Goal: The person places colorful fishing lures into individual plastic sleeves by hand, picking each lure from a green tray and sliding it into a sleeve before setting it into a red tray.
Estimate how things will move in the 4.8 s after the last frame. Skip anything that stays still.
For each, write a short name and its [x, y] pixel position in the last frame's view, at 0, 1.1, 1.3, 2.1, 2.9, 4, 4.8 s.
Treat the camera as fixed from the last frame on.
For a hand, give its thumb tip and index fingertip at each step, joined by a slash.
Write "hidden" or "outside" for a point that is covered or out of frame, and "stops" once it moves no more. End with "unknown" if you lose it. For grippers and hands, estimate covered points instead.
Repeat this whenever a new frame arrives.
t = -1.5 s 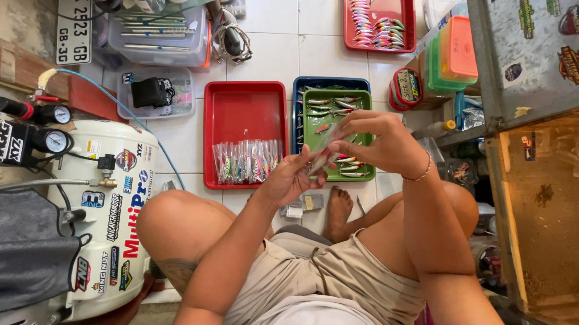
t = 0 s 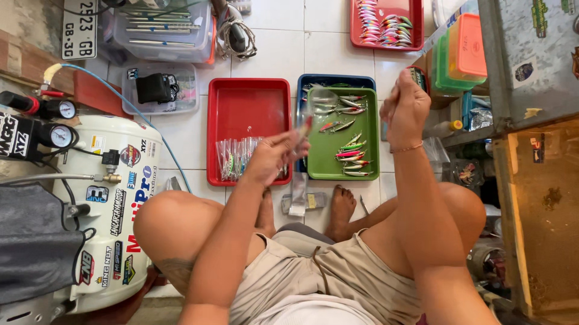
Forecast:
red-headed lure in clear sleeve: [305, 128] [227, 156] hidden hidden hidden hidden hidden
clear plastic sleeve: hidden hidden hidden [321, 130] [319, 153] [319, 141] [317, 163]
left hand: [295, 136]/[300, 130] [232, 166]/[224, 156] [233, 121]/[220, 114] [318, 137]/[329, 121] [320, 142]/[325, 123] [314, 142]/[327, 125] [323, 138]/[332, 164]
right hand: [409, 72]/[392, 98] [301, 181]/[302, 174] [303, 175]/[304, 176] [329, 127]/[328, 115] [338, 127]/[333, 130] [322, 129]/[322, 123] [326, 156]/[328, 155]

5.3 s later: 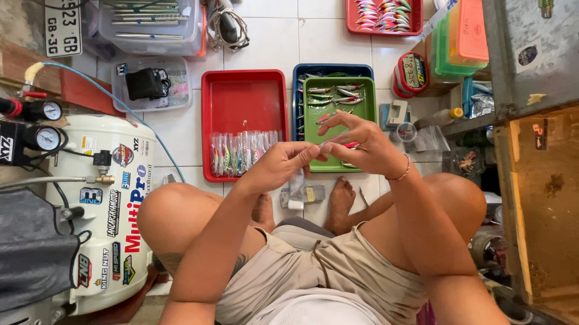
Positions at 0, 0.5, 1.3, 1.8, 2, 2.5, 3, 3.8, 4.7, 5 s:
pink and orange fishing lure: [323, 118] [323, 118] [323, 118] [323, 118] [323, 118] [323, 121] [324, 126] [325, 124] [329, 113] [332, 107]
clear plastic sleeve: [318, 152] [339, 157] hidden hidden hidden hidden hidden [287, 143] [288, 127] [251, 105]
left hand: [317, 146]/[328, 155] [327, 163]/[339, 159] [330, 275]/[354, 285] [298, 208]/[331, 218] [296, 192]/[329, 201] [289, 192]/[324, 200] [287, 194]/[319, 201] [266, 137]/[288, 131] [267, 138]/[283, 125] [239, 121]/[255, 107]
right hand: [324, 149]/[322, 150] [340, 165]/[356, 166] [373, 86]/[377, 82] [330, 118]/[334, 124] [331, 120]/[331, 124] [329, 122]/[333, 128] [336, 122]/[339, 126] [335, 121]/[332, 117] [311, 134]/[315, 132] [327, 89]/[329, 95]

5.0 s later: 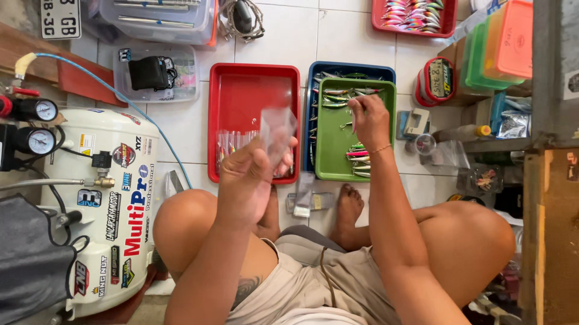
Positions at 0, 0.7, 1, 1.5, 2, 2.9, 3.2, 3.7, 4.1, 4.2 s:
pink and orange fishing lure: [353, 119] [409, 162] [476, 214] [415, 228] [408, 226] [394, 222] [381, 204] [368, 191] [357, 188] [353, 189]
clear plastic sleeve: [276, 135] [307, 149] [335, 171] [358, 190] [361, 195] [370, 217] [370, 211] [362, 195] [354, 191] [352, 188]
left hand: [261, 155]/[279, 136] [303, 164]/[304, 161] [327, 177]/[341, 167] [344, 197]/[357, 185] [346, 204]/[361, 194] [345, 215]/[369, 202] [348, 214]/[371, 198] [334, 192]/[358, 180] [331, 186]/[356, 180] [328, 185]/[355, 179]
right hand: [350, 100]/[351, 106] outside [453, 192]/[448, 189] [426, 234]/[425, 222] [432, 235]/[425, 221] [414, 217]/[408, 204] [420, 209]/[416, 195] [391, 179]/[401, 163] [381, 166]/[380, 164] [379, 167]/[375, 164]

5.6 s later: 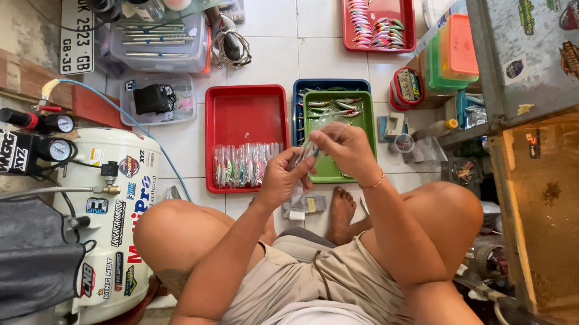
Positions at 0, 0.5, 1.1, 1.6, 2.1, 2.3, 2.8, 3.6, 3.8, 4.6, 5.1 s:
pink and orange fishing lure: [308, 156] [243, 109] [217, 161] hidden hidden hidden hidden hidden hidden hidden hidden
clear plastic sleeve: [312, 147] [243, 107] [217, 157] hidden hidden hidden hidden hidden hidden hidden hidden
clear plastic sleeve: hidden hidden hidden hidden hidden hidden [290, 172] [316, 155] [313, 157] [309, 171] [334, 148]
left hand: [313, 160]/[314, 155] [247, 115]/[244, 114] [222, 169]/[223, 169] [239, 159]/[230, 154] [267, 103]/[261, 84] [260, 111]/[256, 98] [315, 140]/[296, 126] [312, 146]/[327, 137] [316, 148]/[331, 139] [318, 145]/[326, 166] [320, 154]/[325, 151]
right hand: [312, 133]/[318, 144] [337, 124]/[334, 140] [296, 205]/[302, 184] [301, 199]/[301, 175] [306, 187]/[300, 174] [303, 185]/[302, 182] [313, 156]/[311, 153] [320, 144]/[319, 144] [321, 147]/[324, 143] [325, 157]/[323, 159] [337, 157]/[329, 153]

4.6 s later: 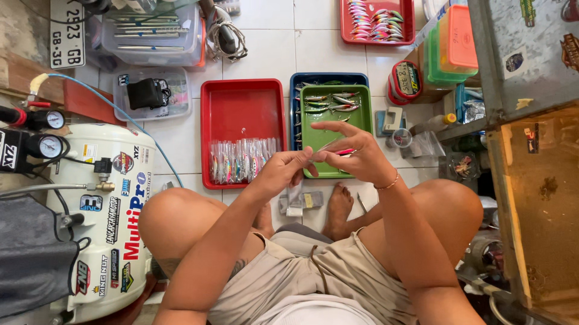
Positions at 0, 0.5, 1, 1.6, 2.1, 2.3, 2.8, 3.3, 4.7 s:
olive and silver fishing lure: [336, 121] [336, 121] [336, 121] [330, 127] [333, 103] [364, 94] [364, 110] [364, 137] [325, 157]
clear plastic sleeve: [303, 170] [329, 147] hidden hidden hidden [241, 177] [246, 130] [308, 146] [318, 161]
left hand: [312, 144]/[321, 165] [314, 153]/[319, 149] [314, 250]/[342, 242] [287, 190]/[320, 193] [295, 232]/[321, 231] [235, 171]/[254, 162] [248, 134]/[247, 132] [297, 147]/[309, 146] [309, 159]/[320, 163]
right hand: [319, 156]/[318, 158] [331, 156]/[323, 152] [369, 99]/[369, 99] [343, 123]/[346, 128] [345, 92]/[346, 92] [355, 89]/[358, 90] outside [364, 122]/[375, 124] [339, 153]/[350, 148]

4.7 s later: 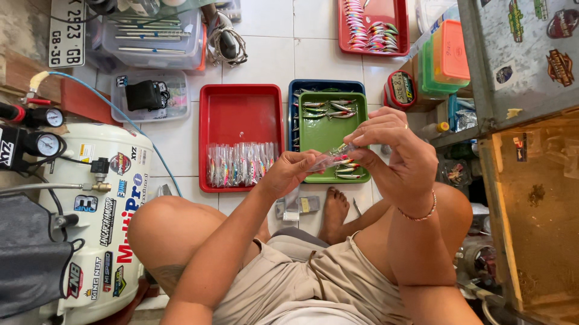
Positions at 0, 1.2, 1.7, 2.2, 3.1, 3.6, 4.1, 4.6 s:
olive and silver fishing lure: [341, 151] [327, 151] [319, 156] [313, 176] [312, 154] [219, 157] hidden hidden
clear plastic sleeve: [324, 161] [322, 155] [320, 152] [318, 166] [315, 144] [219, 148] [216, 159] hidden
left hand: [313, 160]/[323, 164] [306, 153]/[327, 151] [305, 148]/[325, 153] [314, 156]/[325, 172] [318, 160]/[315, 161] [228, 158]/[227, 165] [227, 170]/[222, 170] [269, 143]/[265, 143]
right hand: [349, 151]/[359, 146] [334, 129]/[344, 121] [329, 135]/[337, 136] [325, 153]/[332, 161] [331, 104]/[332, 131] [291, 193]/[289, 169] [296, 190]/[291, 176] [295, 181]/[296, 181]

